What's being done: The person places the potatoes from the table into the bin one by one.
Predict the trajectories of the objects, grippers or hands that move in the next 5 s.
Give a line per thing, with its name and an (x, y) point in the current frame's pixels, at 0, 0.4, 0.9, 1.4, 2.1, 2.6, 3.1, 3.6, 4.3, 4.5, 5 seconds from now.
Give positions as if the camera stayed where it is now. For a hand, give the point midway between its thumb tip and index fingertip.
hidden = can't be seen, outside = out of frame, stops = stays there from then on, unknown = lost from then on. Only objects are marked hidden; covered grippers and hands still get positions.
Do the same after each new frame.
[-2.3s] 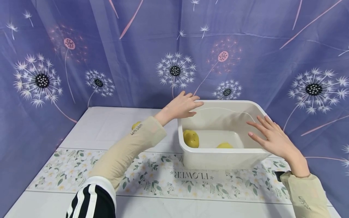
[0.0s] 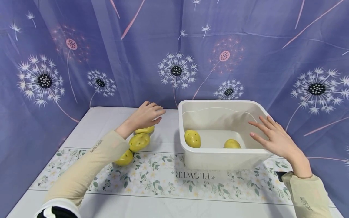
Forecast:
left hand: (165, 115) (161, 117) (156, 118) (151, 125) (149, 134) (149, 139) (149, 142) stops

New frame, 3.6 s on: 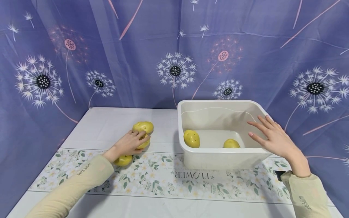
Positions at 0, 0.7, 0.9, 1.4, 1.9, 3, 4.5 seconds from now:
yellow potato: (141, 142) (142, 143) (142, 143) (143, 141) (144, 140) (151, 135) (161, 124)
left hand: (149, 143) (149, 144) (149, 144) (150, 142) (151, 141) (157, 138) (166, 127)

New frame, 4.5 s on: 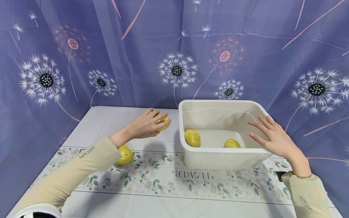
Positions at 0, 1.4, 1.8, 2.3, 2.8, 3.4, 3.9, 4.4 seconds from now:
yellow potato: (162, 124) (172, 111) (175, 109) (180, 104) (186, 101) (194, 99) (199, 98) (203, 100)
left hand: (167, 126) (177, 116) (180, 114) (185, 108) (191, 106) (198, 104) (204, 103) (208, 104)

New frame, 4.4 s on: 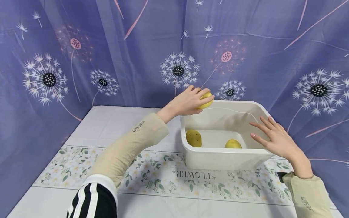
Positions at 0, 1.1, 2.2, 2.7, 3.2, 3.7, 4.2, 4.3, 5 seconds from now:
yellow potato: (204, 100) (204, 104) (221, 139) stops
left hand: (210, 104) (209, 108) (202, 108) (196, 108) (189, 106) (182, 106) (172, 109) (170, 109) (161, 113)

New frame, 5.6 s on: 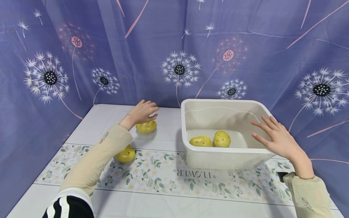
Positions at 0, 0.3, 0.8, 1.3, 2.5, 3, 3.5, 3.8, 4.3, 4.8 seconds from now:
yellow potato: (146, 127) (146, 127) (146, 127) (146, 127) (149, 126) (149, 126) (149, 126) (150, 126) (153, 124) (153, 124)
left hand: (159, 113) (158, 114) (157, 117) (158, 121) (156, 126) (156, 128) (156, 128) (156, 127) stops

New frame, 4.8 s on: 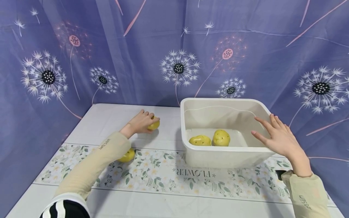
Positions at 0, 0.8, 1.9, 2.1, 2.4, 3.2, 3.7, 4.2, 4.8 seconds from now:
yellow potato: (152, 124) (156, 118) (159, 111) (160, 110) (163, 109) (172, 107) (177, 103) (182, 102) (187, 102)
left hand: (158, 126) (162, 121) (164, 113) (166, 113) (169, 113) (177, 109) (182, 107) (187, 106) (192, 106)

